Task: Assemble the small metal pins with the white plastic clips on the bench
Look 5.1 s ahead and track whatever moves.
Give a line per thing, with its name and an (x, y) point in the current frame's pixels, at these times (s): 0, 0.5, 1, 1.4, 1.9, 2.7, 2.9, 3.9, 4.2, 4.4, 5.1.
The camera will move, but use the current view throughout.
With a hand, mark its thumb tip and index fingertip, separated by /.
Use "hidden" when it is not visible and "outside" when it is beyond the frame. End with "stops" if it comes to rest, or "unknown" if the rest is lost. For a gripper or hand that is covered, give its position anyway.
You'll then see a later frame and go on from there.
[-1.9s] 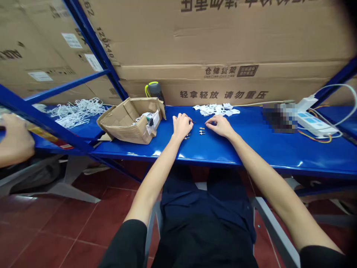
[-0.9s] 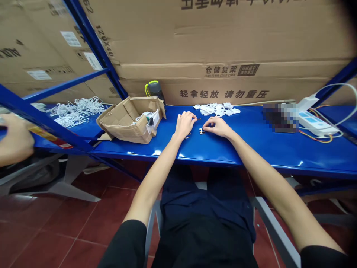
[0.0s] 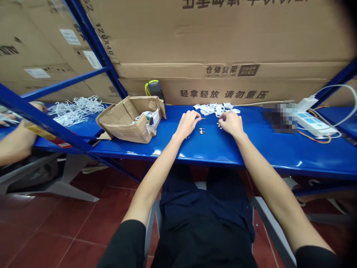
small metal pin: (203, 118) (206, 118) (205, 118) (205, 120) (205, 121) (205, 118) (204, 120) (201, 127) stops
small white plastic clip: hidden (213, 118) (208, 118) (207, 120) (206, 121) (206, 118) (205, 120) (202, 127) stops
left hand: (200, 118)/(200, 119) (204, 117)/(204, 118) (204, 118)/(203, 119) (204, 119)/(203, 120) (204, 120)/(203, 121) (203, 117)/(203, 119) (204, 119)/(203, 121) (188, 117)/(195, 115) (185, 118)/(187, 116) (185, 119)/(187, 121) (194, 122)/(192, 117)
right hand: (220, 120)/(219, 120) (214, 120)/(212, 121) (207, 119)/(207, 119) (205, 120)/(207, 120) (207, 122)/(206, 124) (205, 120)/(207, 118) (204, 122)/(206, 121) (203, 125)/(201, 128) (205, 123)/(203, 124) (208, 121)/(205, 122) (206, 126)/(206, 119)

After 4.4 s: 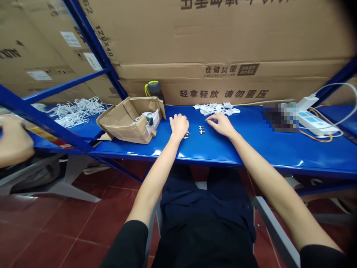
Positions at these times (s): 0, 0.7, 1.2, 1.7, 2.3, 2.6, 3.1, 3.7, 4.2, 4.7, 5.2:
metal pin with white clip: (201, 130) (201, 130) (201, 130) (201, 130) (198, 130) (194, 130) hidden hidden hidden hidden hidden
metal pin with white clip: (202, 132) (202, 132) (202, 132) (202, 132) (199, 133) (195, 135) hidden hidden hidden hidden hidden
small metal pin: hidden hidden hidden hidden (188, 121) (188, 122) (190, 120) (200, 117) (202, 114) (205, 115) (205, 117)
small white plastic clip: hidden hidden hidden hidden hidden hidden hidden (217, 121) (206, 116) stops
left hand: (185, 119)/(187, 121) (194, 122)/(192, 117) (194, 122)/(192, 117) (193, 122)/(192, 118) (182, 117)/(179, 119) (185, 119)/(186, 121) (189, 120)/(189, 121) (199, 116)/(201, 117) (201, 115)/(202, 114) (206, 115)/(203, 114) (206, 117)/(205, 118)
right hand: (208, 121)/(205, 122) (206, 126)/(206, 119) (206, 125)/(206, 119) (206, 125)/(206, 119) (200, 127)/(198, 129) (198, 128)/(196, 129) (215, 117)/(211, 116) (220, 121)/(218, 123) (207, 119)/(204, 118) (204, 117)/(207, 117) (207, 114)/(208, 113)

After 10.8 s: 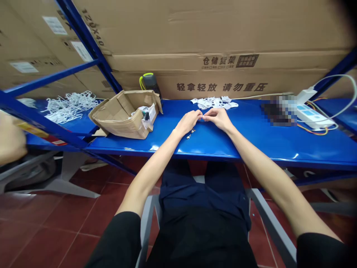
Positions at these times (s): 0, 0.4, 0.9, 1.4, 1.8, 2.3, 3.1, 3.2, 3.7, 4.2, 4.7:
small metal pin: (202, 116) (202, 115) (200, 126) stops
small white plastic clip: (203, 116) (203, 115) (200, 126) stops
small metal pin: hidden hidden (183, 117) (186, 117) (188, 116) (189, 115) (199, 108) (199, 108) (199, 107) (201, 110) (203, 111)
small white plastic clip: hidden hidden hidden hidden (218, 118) (216, 116) (202, 110) stops
left hand: (201, 116)/(202, 118) (201, 114)/(202, 116) (181, 112)/(184, 113) (183, 116)/(184, 118) (189, 113)/(186, 116) (188, 114)/(188, 114) (199, 106)/(199, 110) (199, 105)/(198, 110) (199, 105)/(199, 110) (203, 110)/(200, 113) (204, 112)/(202, 114)
right hand: (200, 118)/(204, 118) (201, 116)/(203, 116) (202, 127)/(202, 127) (222, 112)/(221, 115) (218, 118)/(218, 120) (215, 116)/(215, 119) (202, 108)/(203, 110) (202, 108)/(204, 110) (201, 112)/(201, 109) (202, 111)/(204, 109) (202, 109)/(204, 108)

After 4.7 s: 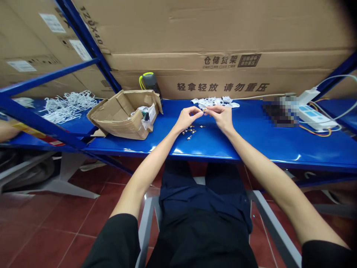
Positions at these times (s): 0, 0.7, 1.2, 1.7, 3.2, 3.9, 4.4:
small metal pin: (204, 112) (203, 113) (202, 112) (201, 119) (202, 125) stops
small white plastic clip: (205, 111) (203, 112) (204, 112) (201, 119) (201, 125) stops
small metal pin: hidden hidden hidden hidden (192, 115) (195, 108) (203, 114)
left hand: (205, 113)/(203, 115) (206, 115)/(203, 117) (202, 113)/(202, 113) (201, 121)/(201, 119) (192, 117)/(194, 116) (197, 108)/(195, 105) (206, 113)/(203, 112)
right hand: (203, 109)/(205, 109) (203, 113)/(202, 114) (202, 113)/(204, 112) (201, 119)/(201, 121) (255, 108)/(265, 103) (216, 118)/(210, 120) (203, 115)/(202, 114)

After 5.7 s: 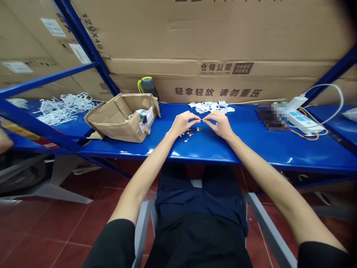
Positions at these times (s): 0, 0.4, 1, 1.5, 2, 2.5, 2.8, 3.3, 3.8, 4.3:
small white plastic clip: (216, 123) (216, 123) (216, 122) (206, 119) (205, 119) (205, 118) (205, 118) (205, 117) (203, 118) (202, 117)
right hand: (202, 120)/(201, 122) (222, 119)/(220, 119) (216, 121)/(215, 123) (205, 120)/(206, 119) (205, 119)/(205, 118) (206, 118)/(206, 117) (205, 120)/(205, 118) (205, 119)/(205, 119) (205, 121)/(202, 120) (206, 120)/(200, 119)

